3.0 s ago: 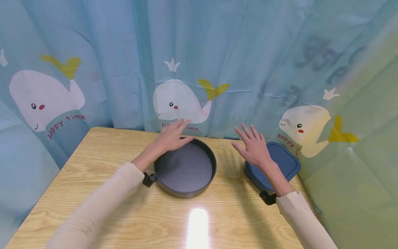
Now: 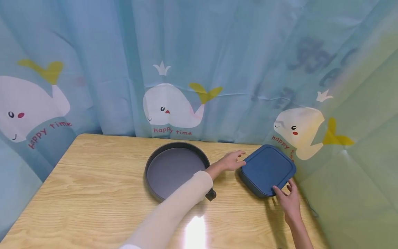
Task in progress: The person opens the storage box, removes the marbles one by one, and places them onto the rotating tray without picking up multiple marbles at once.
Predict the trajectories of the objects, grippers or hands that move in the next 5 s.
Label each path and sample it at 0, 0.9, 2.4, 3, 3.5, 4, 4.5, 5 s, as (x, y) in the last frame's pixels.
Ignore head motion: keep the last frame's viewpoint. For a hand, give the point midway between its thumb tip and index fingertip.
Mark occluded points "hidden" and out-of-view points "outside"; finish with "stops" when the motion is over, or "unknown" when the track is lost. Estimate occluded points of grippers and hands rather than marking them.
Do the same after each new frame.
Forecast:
blue storage box: (264, 176) (265, 175) (259, 176) (253, 178) (249, 179) (244, 178) (240, 179) (238, 180)
blue box lid: (268, 169) (269, 169) (262, 170) (256, 172) (250, 173) (245, 172) (241, 174) (239, 177)
left hand: (246, 157) (251, 160) (242, 167) (236, 172) (231, 177) (227, 179) (223, 185) (221, 189)
right hand: (284, 182) (281, 182) (279, 182) (275, 180) (270, 178) (265, 175) (261, 176) (259, 178)

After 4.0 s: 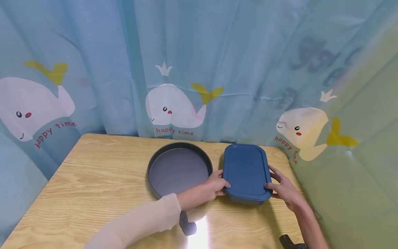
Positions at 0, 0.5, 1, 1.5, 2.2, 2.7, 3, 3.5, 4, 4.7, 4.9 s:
blue box lid: (247, 172) (243, 174) (240, 178) stops
left hand: (228, 179) (225, 185) (222, 189) (221, 190) (223, 190) (223, 195) stops
right hand: (267, 176) (263, 176) (261, 179) (259, 181) (259, 182) (259, 183) (259, 183) (244, 193) (233, 204) stops

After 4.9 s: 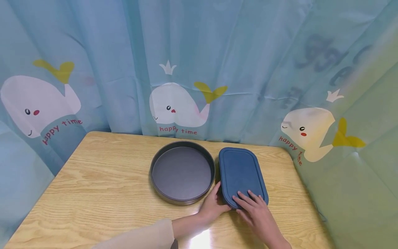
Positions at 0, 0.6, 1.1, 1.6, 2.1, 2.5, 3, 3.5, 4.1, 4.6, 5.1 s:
blue box lid: (243, 178) (244, 175) (249, 171) (255, 166) (265, 163) (275, 164) (281, 169) (288, 173) (288, 176) (288, 178) (285, 181)
right hand: (235, 205) (237, 200) (248, 193) (262, 185) (277, 180) (292, 180) unknown

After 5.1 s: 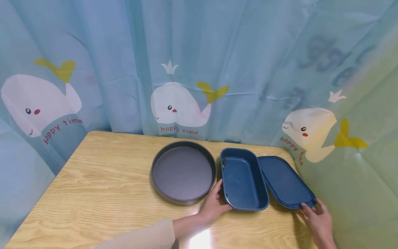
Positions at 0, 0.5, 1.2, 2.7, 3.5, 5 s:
right hand: (311, 201) (300, 204) (300, 205) (264, 185) (243, 189) (231, 197)

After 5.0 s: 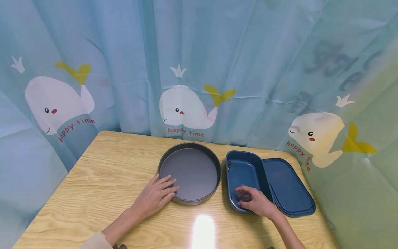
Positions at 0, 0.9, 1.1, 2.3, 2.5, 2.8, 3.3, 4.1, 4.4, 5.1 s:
small dark marble: hidden hidden hidden (233, 195) (233, 195) (233, 190) (236, 172) (214, 163) (207, 161) (197, 153)
right hand: (236, 199) (233, 202) (234, 203) (232, 199) (232, 198) (232, 193) (235, 174) (214, 164) (206, 162) (197, 153)

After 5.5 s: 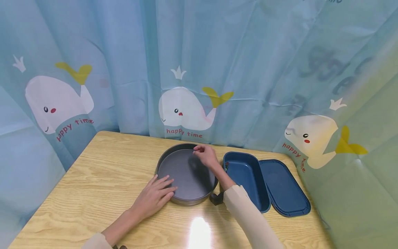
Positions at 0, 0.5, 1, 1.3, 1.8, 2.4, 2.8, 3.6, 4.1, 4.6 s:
small dark marble: (194, 151) (191, 151) (186, 152) (185, 150) (186, 149) (183, 157) (183, 157) (183, 157) hidden hidden
right hand: (193, 152) (192, 151) (193, 156) (192, 156) (192, 155) (194, 150) (202, 146) (227, 175) (233, 190) (232, 197)

